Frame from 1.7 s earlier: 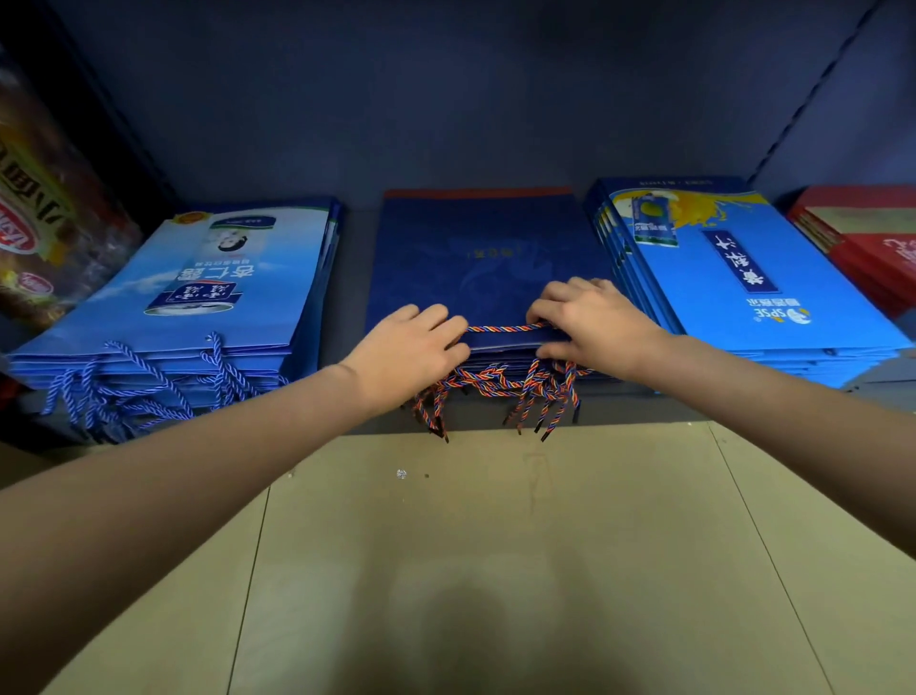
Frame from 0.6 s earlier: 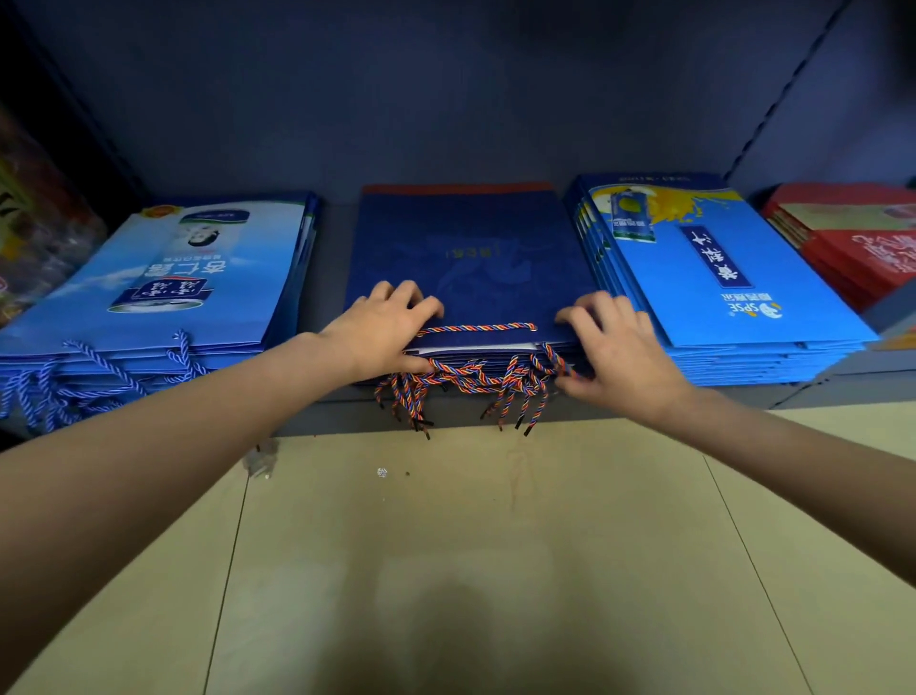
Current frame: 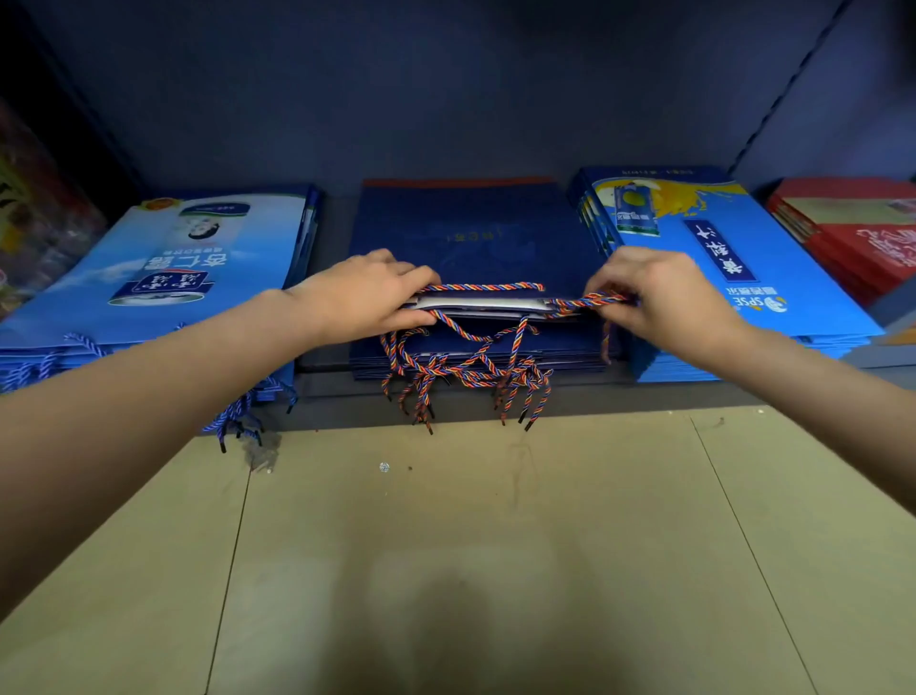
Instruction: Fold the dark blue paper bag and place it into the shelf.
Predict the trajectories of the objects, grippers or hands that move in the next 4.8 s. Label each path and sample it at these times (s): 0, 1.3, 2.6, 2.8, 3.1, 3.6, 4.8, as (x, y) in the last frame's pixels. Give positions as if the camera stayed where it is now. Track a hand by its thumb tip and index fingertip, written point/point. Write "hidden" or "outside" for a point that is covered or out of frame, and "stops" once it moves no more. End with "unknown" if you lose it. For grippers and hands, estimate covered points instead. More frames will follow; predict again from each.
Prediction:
stack of dark blue paper bags: (469, 241) (472, 242) (469, 254) (473, 239) (477, 228) (484, 199) (470, 253)
left hand: (434, 315)/(434, 273) (433, 313)/(434, 272) (408, 343)/(443, 301) (404, 293)/(423, 257) (407, 279)/(420, 237) (406, 235)/(411, 198) (428, 366)/(449, 298)
right hand: (607, 311)/(597, 296) (583, 372)/(581, 377) (501, 377)/(513, 375) (523, 382)/(534, 378) (494, 352)/(480, 340) (517, 346)/(469, 273) (543, 368)/(534, 298)

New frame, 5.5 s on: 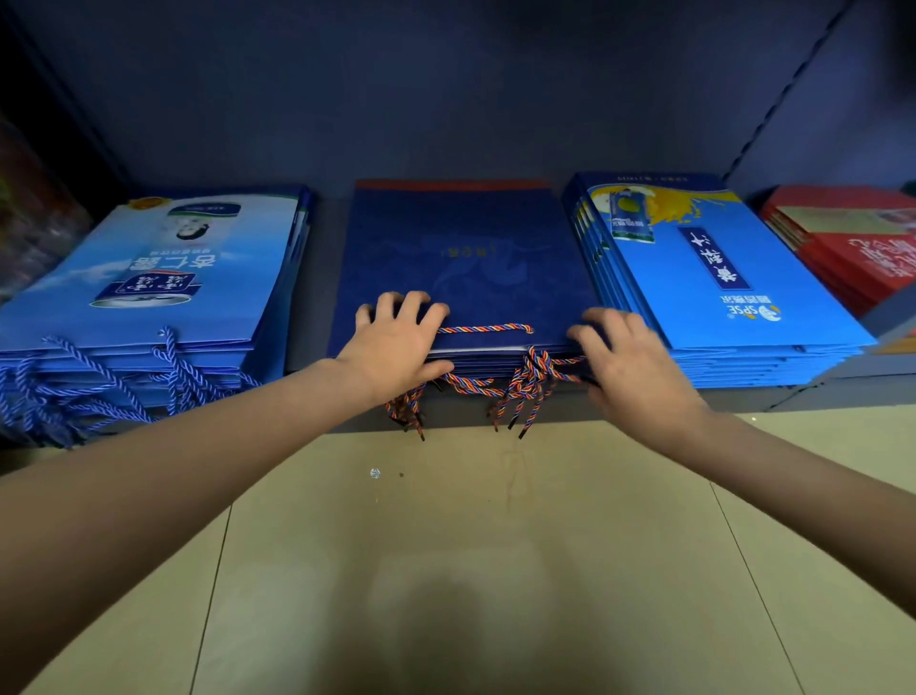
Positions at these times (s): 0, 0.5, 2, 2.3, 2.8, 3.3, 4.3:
stack of dark blue paper bags: (458, 261) (465, 261) (462, 263) (466, 253) (467, 235) stops
left hand: (453, 356)/(442, 300) (485, 356)/(473, 293) (473, 364)/(451, 315) (486, 339)/(471, 284) (487, 301)/(476, 260) (481, 280)/(466, 267) (479, 290)/(462, 275)
right hand: (596, 383)/(576, 332) (533, 388)/(553, 352) (547, 384)/(553, 361) (538, 359)/(547, 357) (534, 341)/(564, 310) (559, 350)/(562, 344) (508, 352)/(497, 313)

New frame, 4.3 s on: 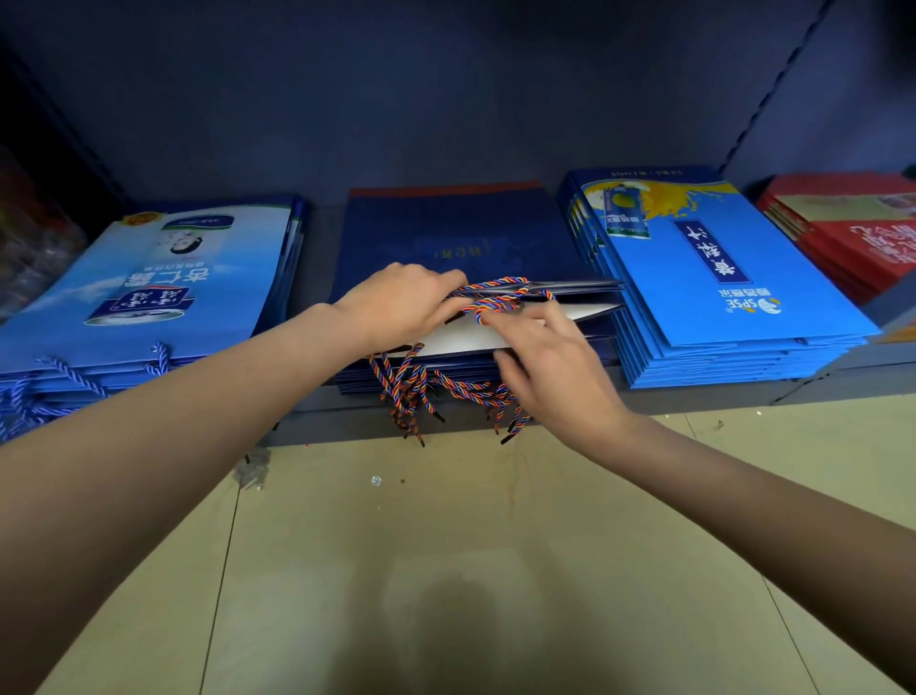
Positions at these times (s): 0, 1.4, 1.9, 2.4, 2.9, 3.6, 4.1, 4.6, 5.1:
stack of dark blue paper bags: (461, 239) (458, 261) (458, 262) (452, 263) (455, 265) (468, 246) (465, 241) (460, 249) (473, 229)
left hand: (472, 293)/(455, 278) (473, 330)/(459, 301) (474, 333)/(460, 303) (476, 334)/(465, 302) (473, 341)/(466, 299) (459, 328)/(445, 275) (452, 317)/(457, 259) (450, 324)/(458, 272) (447, 285)/(452, 243)
right hand: (503, 356)/(491, 316) (544, 348)/(570, 354) (490, 333)/(509, 361) (556, 373)/(565, 387) (550, 360)/(562, 380) (586, 337)/(603, 354) (531, 339)/(530, 314) (533, 347)/(545, 343) (474, 385)/(461, 315)

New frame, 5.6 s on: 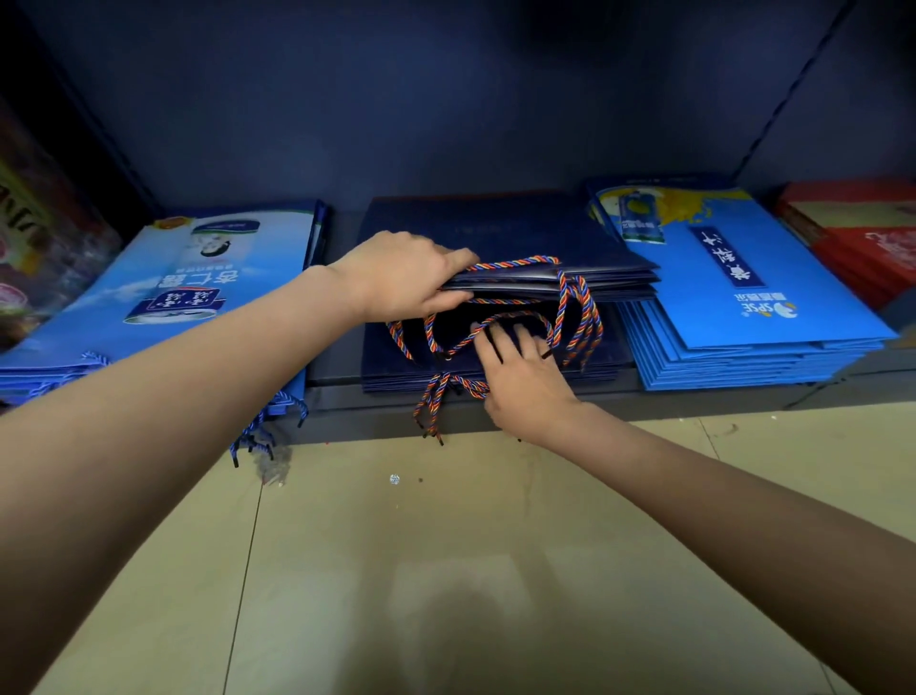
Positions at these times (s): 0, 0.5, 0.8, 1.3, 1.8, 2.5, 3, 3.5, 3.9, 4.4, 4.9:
stack of dark blue paper bags: (494, 232) (489, 238) (486, 240) (482, 250) (480, 264) (480, 267) (477, 247) (482, 241) (486, 254) (479, 251) (478, 266)
left hand: (468, 289)/(475, 248) (468, 299)/(475, 256) (470, 300)/(476, 259) (474, 320)/(483, 271) (467, 370)/(476, 297) (467, 377)/(475, 302) (480, 354)/(479, 271) (509, 325)/(497, 258) (469, 348)/(490, 277) (457, 353)/(464, 290) (438, 382)/(463, 319)
right hand: (490, 391)/(476, 323) (500, 423)/(459, 359) (501, 411)/(474, 355) (531, 445)/(522, 377) (530, 312)/(546, 291) (512, 379)/(501, 298) (527, 337)/(523, 279) (524, 323)/(523, 271) (521, 344)/(518, 291) (521, 337)/(520, 285) (529, 375)/(528, 295)

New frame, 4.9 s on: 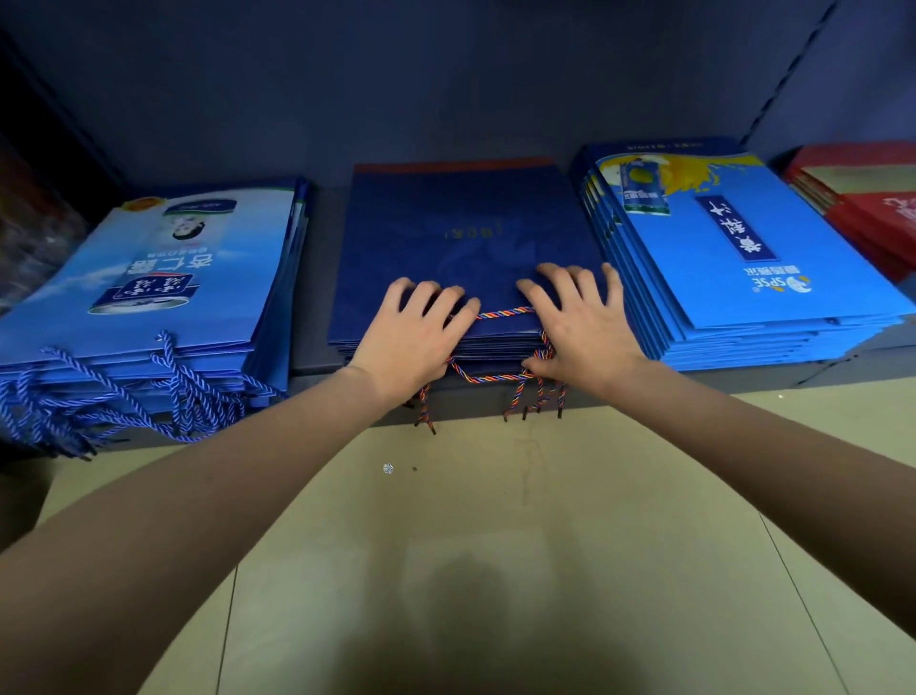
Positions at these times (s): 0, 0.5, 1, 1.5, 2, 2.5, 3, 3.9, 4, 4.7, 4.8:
stack of dark blue paper bags: (469, 244) (469, 242) (472, 245) (468, 226) (474, 214) (467, 219) (481, 185) (472, 218) (470, 231) (468, 246) (469, 246)
left hand: (429, 368)/(454, 301) (446, 364)/(469, 286) (438, 368)/(456, 290) (432, 319)/(458, 250) (429, 299)/(447, 233) (431, 303)/(452, 242) (420, 243)/(425, 187) (415, 317)/(426, 255) (416, 347)/(430, 284) (467, 370)/(451, 286) (457, 373)/(451, 288)
right hand: (525, 359)/(523, 274) (541, 349)/(531, 294) (524, 374)/(518, 370) (514, 342)/(527, 340) (421, 404)/(447, 353) (436, 375)/(440, 380) (470, 363)/(453, 304) (489, 424)/(476, 405) (503, 390)/(494, 379) (573, 359)/(556, 269) (580, 367)/(568, 273)

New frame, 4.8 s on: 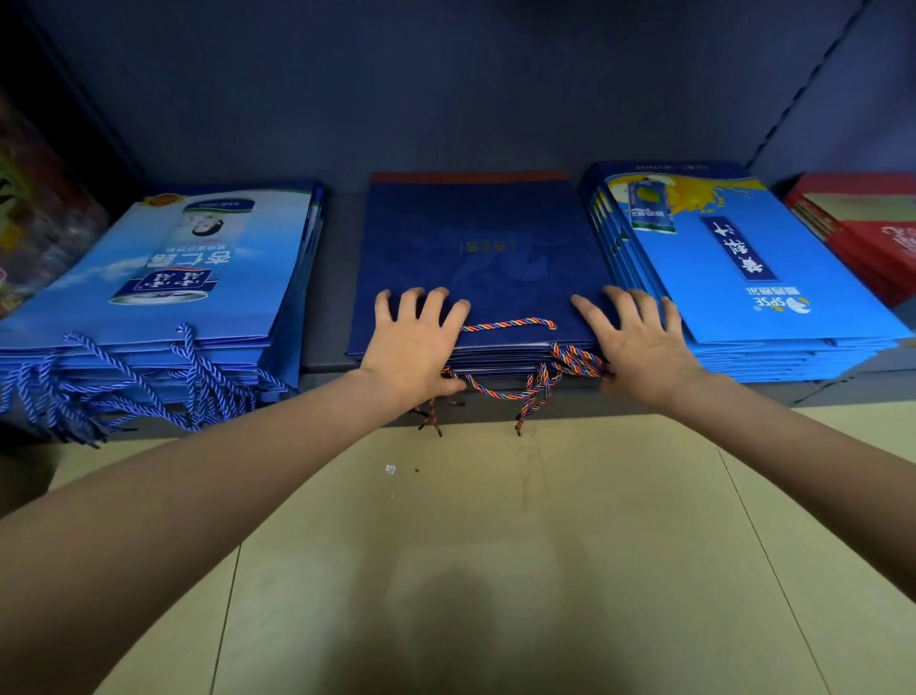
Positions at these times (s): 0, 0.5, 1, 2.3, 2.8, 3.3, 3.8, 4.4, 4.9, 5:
stack of dark blue paper bags: (481, 255) (482, 256) (483, 256) (491, 242) (498, 222) (494, 230) (489, 240) (488, 253) stops
left hand: (465, 377)/(462, 294) (443, 380)/(461, 294) (463, 369)/(461, 292) (466, 330)/(459, 276) (467, 299)/(452, 252) (461, 311)/(456, 260) (460, 336)/(458, 283) (450, 378)/(461, 303) (480, 362)/(475, 291) (483, 362)/(486, 286)
right hand: (584, 376)/(576, 285) (549, 376)/(546, 304) (586, 411)/(588, 359) (513, 400)/(522, 410) (466, 370)/(492, 301) (514, 420)/(468, 370) (480, 403)/(477, 332) (537, 422)/(526, 414) (538, 370)/(560, 374) (520, 366)/(536, 382)

